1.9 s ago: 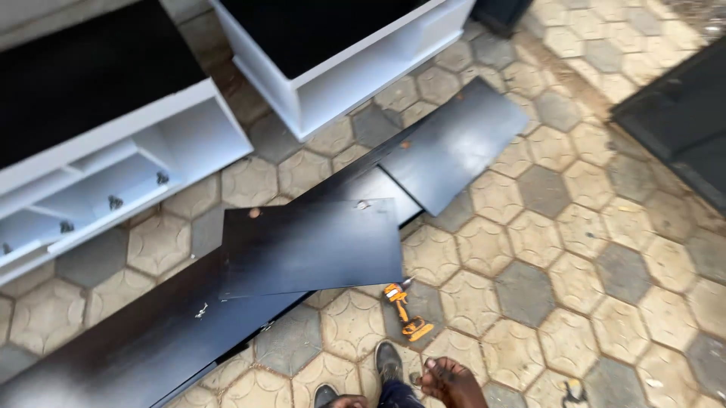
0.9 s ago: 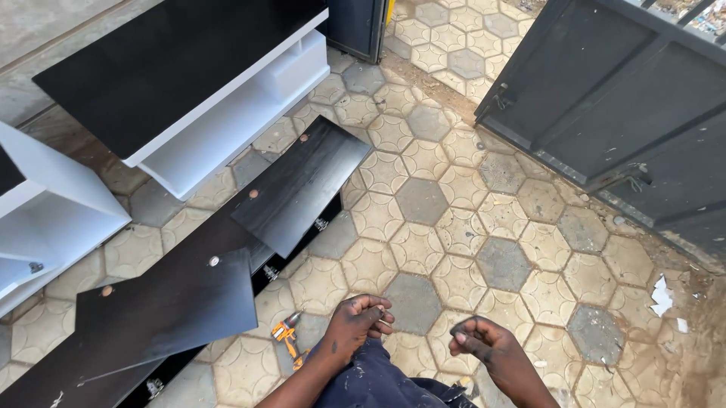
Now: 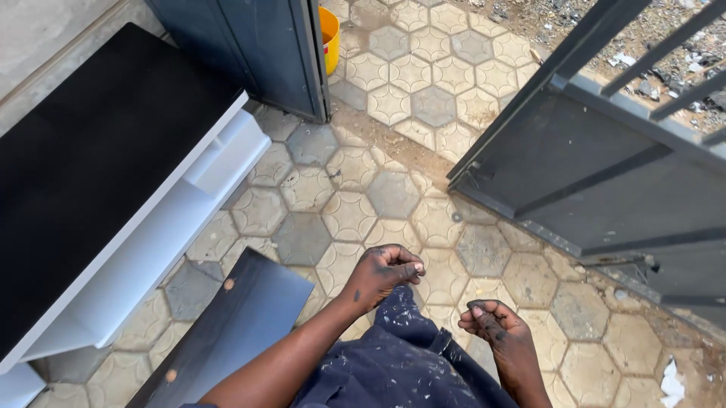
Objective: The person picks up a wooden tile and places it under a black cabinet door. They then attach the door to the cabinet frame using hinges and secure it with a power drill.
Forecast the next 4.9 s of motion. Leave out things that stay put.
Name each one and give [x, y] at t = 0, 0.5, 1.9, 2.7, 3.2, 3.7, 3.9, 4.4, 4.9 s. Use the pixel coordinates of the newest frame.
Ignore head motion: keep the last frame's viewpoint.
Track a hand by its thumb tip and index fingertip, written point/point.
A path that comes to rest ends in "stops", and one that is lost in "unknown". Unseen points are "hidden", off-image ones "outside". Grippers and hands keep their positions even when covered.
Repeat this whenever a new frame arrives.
left hand: [420, 267]/[418, 268] [463, 96]/[466, 108] outside outside outside outside outside outside outside
right hand: [476, 307]/[470, 309] [512, 106]/[511, 116] outside outside outside outside outside outside outside

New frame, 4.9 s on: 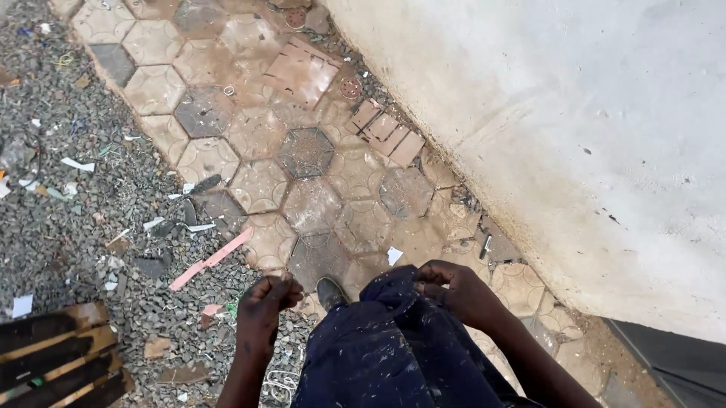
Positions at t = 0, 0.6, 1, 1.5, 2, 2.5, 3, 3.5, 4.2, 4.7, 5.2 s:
tan wooden tile: [387, 133] [387, 133] [387, 133] [383, 132] [370, 136] [387, 110] [437, 99] [547, 309] outside outside outside
left hand: [288, 277]/[295, 289] [349, 108]/[358, 107] [388, 118]/[390, 124] [379, 127]/[381, 132] [383, 128]/[386, 135] [364, 69]/[355, 56] [403, 70]/[415, 69] [551, 310]/[553, 325] outside outside outside
right hand: [417, 287]/[414, 287] [413, 105]/[414, 118] [397, 112]/[399, 115] [388, 130]/[402, 120] [383, 140]/[383, 140] [406, 116]/[404, 110] [451, 136]/[453, 118] [534, 323]/[557, 321] outside outside outside

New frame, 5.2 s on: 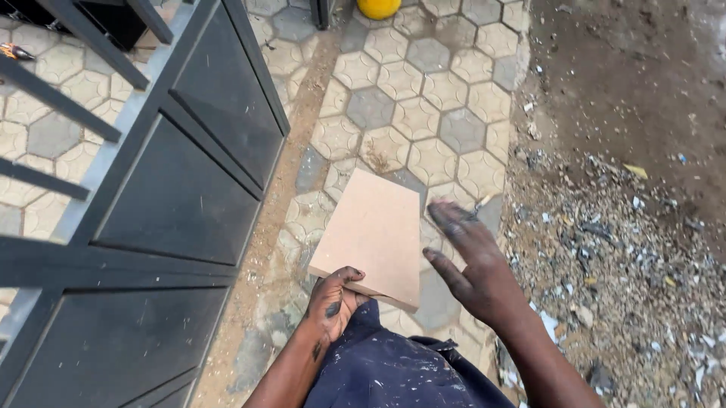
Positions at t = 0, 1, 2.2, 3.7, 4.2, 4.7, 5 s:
tan wooden tile: [372, 236] outside outside outside outside outside outside
left hand: [361, 274]/[357, 276] outside outside outside outside outside outside
right hand: [429, 257]/[433, 210] outside outside outside outside outside outside

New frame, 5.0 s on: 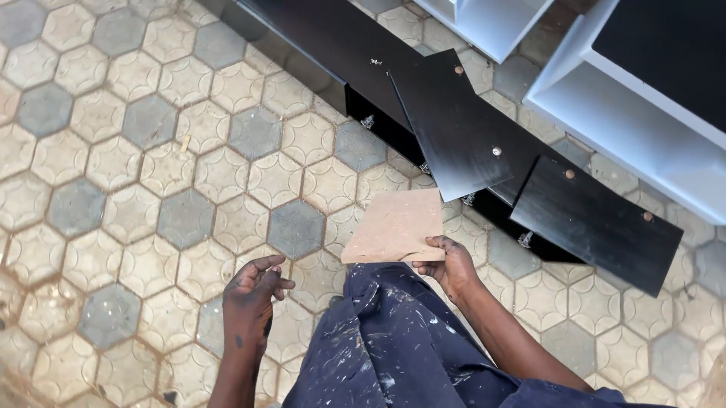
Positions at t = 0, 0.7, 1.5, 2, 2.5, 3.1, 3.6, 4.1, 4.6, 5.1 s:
tan wooden tile: [397, 227] [371, 177] [370, 179] [379, 192] [381, 168] stops
left hand: [275, 269]/[283, 260] [286, 110]/[295, 113] [322, 177]/[325, 183] [332, 185]/[335, 189] [355, 155]/[358, 180] [363, 157]/[365, 157] [359, 127]/[364, 132] [382, 125]/[380, 123] [385, 110]/[377, 113] [388, 111]/[379, 117]
right hand: [433, 243]/[425, 241] [381, 182]/[381, 186] [355, 194]/[361, 199] [365, 221]/[375, 230] [362, 171]/[367, 171] [387, 160]/[382, 165] [402, 122]/[402, 122] [399, 127]/[403, 126] [400, 121]/[399, 121] [407, 112]/[403, 114]

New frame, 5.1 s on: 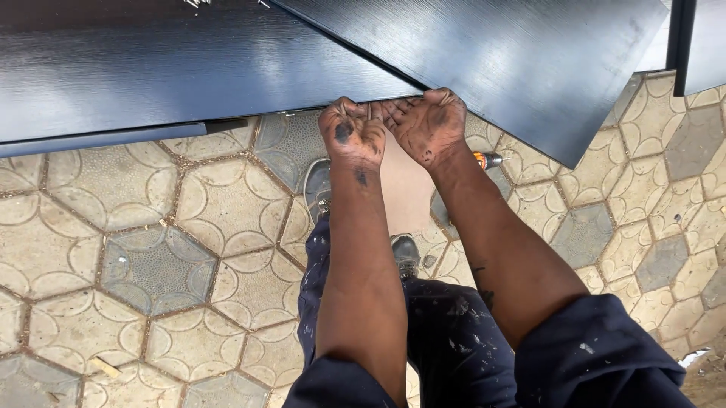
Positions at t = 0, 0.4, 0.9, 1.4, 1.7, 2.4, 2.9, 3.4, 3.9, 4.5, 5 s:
long black cabinet frame: [250, 48] [251, 22] [246, 11] [246, 11] [245, 7] [250, 7] [244, 24] [248, 21] [250, 22] [252, 33] [256, 33]
left hand: [356, 101]/[345, 124] [357, 96]/[343, 100] [354, 99]/[341, 106] [361, 104]/[349, 103] [362, 117]/[349, 102] [348, 97]/[347, 95] [356, 94]/[356, 102] [358, 93]/[359, 103] [363, 110]/[365, 117] [365, 100]/[370, 110] [348, 139]/[359, 129]
right hand: [423, 91]/[405, 92] [434, 78]/[412, 78] [430, 85]/[412, 87] [426, 82]/[423, 92] [423, 87]/[424, 92] [429, 92]/[426, 90] [407, 97]/[411, 92] [410, 108]/[402, 104] [408, 119]/[413, 117] [407, 135]/[409, 138] [419, 122]/[411, 140]

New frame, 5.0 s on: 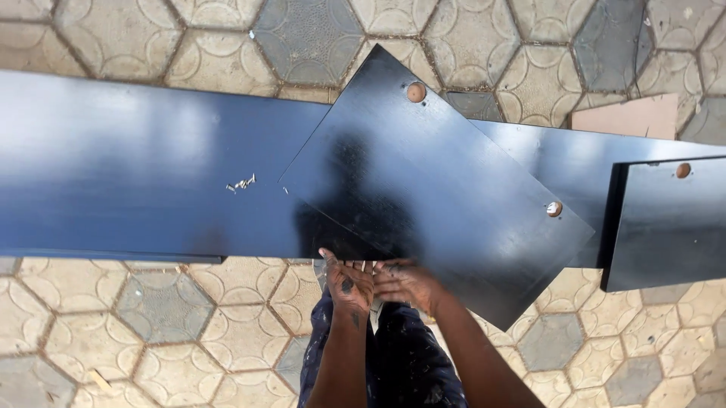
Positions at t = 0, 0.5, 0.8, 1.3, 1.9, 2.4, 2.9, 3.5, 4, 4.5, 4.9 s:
black cabinet door with hinge holes: [437, 193] [437, 193] [437, 193] [437, 193] [437, 193] [437, 193] [437, 193] [427, 174] [419, 191] [416, 176] [418, 171]
left hand: [326, 255]/[339, 245] [385, 284]/[386, 272] [373, 292]/[370, 279] [341, 252]/[346, 245] [328, 242]/[341, 240] [336, 251]/[339, 247] [401, 265]/[407, 264] [438, 272]/[439, 256] [462, 266]/[454, 261] [441, 261]/[460, 243] [427, 255]/[443, 234]
right hand: [377, 263]/[375, 265] [399, 273]/[391, 272] [389, 267]/[386, 261] [384, 253]/[379, 248] [380, 251]/[372, 247] [379, 258]/[374, 252] [422, 250]/[421, 243] [466, 172]/[491, 122] [437, 162]/[463, 118] [455, 139]/[469, 114] [452, 129]/[472, 111]

